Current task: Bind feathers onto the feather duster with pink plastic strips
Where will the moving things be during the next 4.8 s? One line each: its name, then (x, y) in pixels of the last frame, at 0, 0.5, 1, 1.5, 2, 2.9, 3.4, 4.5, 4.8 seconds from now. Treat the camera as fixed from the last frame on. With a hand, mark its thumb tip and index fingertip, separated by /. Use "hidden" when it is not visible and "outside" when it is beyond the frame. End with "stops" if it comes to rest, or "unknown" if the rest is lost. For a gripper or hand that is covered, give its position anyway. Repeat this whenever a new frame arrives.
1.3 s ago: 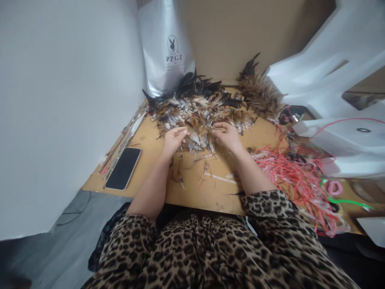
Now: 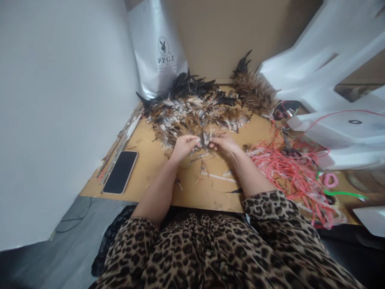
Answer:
left hand: (200, 139)/(199, 140) (200, 140)/(198, 142) (203, 141)/(200, 142) (202, 141)/(201, 142) (203, 141)/(202, 141) (205, 144)/(205, 145) (206, 146)/(206, 147) (193, 134)/(193, 136) (196, 136)/(196, 137)

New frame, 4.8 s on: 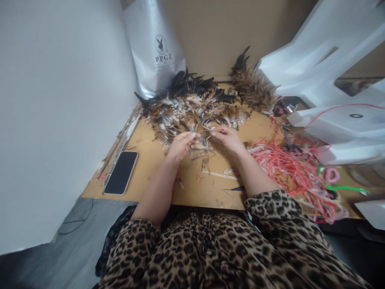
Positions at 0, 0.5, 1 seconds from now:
left hand: (196, 134)/(197, 135) (204, 142)/(205, 144) (202, 136)/(199, 138)

